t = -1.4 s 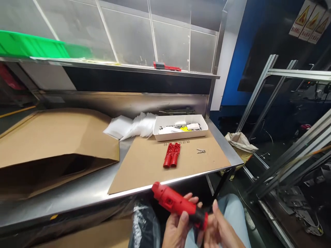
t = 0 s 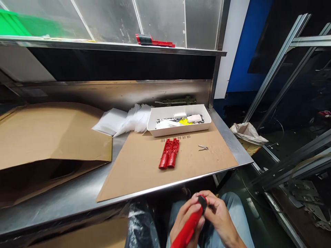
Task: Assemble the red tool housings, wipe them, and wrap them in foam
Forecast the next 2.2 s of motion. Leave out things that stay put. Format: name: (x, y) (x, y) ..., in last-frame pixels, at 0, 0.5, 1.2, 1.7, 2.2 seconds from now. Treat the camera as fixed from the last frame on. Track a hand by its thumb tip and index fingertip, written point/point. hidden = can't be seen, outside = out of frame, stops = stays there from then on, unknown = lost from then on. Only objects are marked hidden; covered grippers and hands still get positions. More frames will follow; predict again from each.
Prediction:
red and black tool housing: (190, 223) (178, 198) (190, 201) (147, 197) (163, 207)
left hand: (202, 213)/(198, 207) (183, 197)/(184, 188) (187, 198)/(192, 189) (167, 200)/(163, 196) (161, 205)/(167, 193)
right hand: (200, 206)/(194, 207) (204, 208)/(199, 202) (201, 220)/(200, 214) (221, 173)/(220, 170) (199, 153)/(202, 156)

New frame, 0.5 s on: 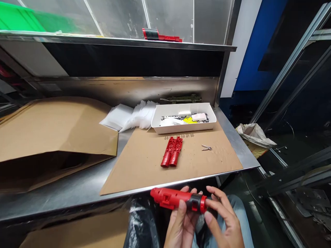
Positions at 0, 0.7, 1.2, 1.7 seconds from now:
red and black tool housing: (179, 200) (191, 204) (147, 197) (163, 208)
left hand: (184, 200)/(186, 190) (188, 201)/(194, 191) (167, 202)/(164, 197) (161, 206)/(167, 194)
right hand: (206, 214)/(200, 206) (202, 225)/(201, 219) (224, 177)/(224, 173) (202, 154)/(205, 157)

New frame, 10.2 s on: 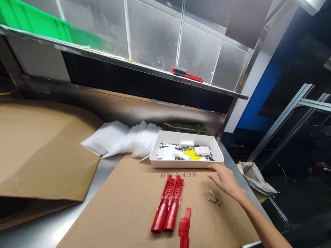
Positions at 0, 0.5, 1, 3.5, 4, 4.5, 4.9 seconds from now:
white sponge block: (182, 155) (188, 144) (216, 243) (201, 217) (199, 203) (203, 214) (201, 197)
right hand: (209, 173)/(207, 168) (186, 144)/(185, 143) outside/(211, 231) (204, 222)/(192, 208) (206, 225)/(194, 214) (205, 224)/(194, 209) (205, 218)/(195, 205)

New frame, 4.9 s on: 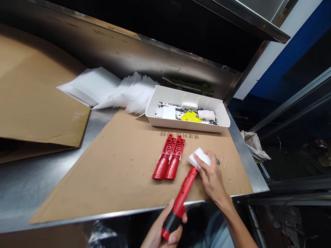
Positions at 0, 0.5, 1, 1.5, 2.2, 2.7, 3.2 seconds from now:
red and black tool housing: (180, 200) (186, 208) (195, 206) (197, 205) (200, 202) (197, 200) (188, 211)
white sponge block: (199, 159) (205, 180) (207, 193) (208, 188) (212, 172) (211, 175) (188, 212)
left hand: (177, 205)/(185, 224) (189, 213)/(187, 227) (194, 223)/(192, 219) (195, 229)/(195, 223) (194, 221)/(189, 207) (192, 218)/(189, 201) (178, 208)/(191, 225)
right hand: (201, 176)/(193, 165) (206, 187)/(196, 174) (206, 208)/(202, 186) (205, 204)/(204, 182) (210, 191)/(203, 178) (210, 189)/(204, 175) (196, 203)/(187, 187)

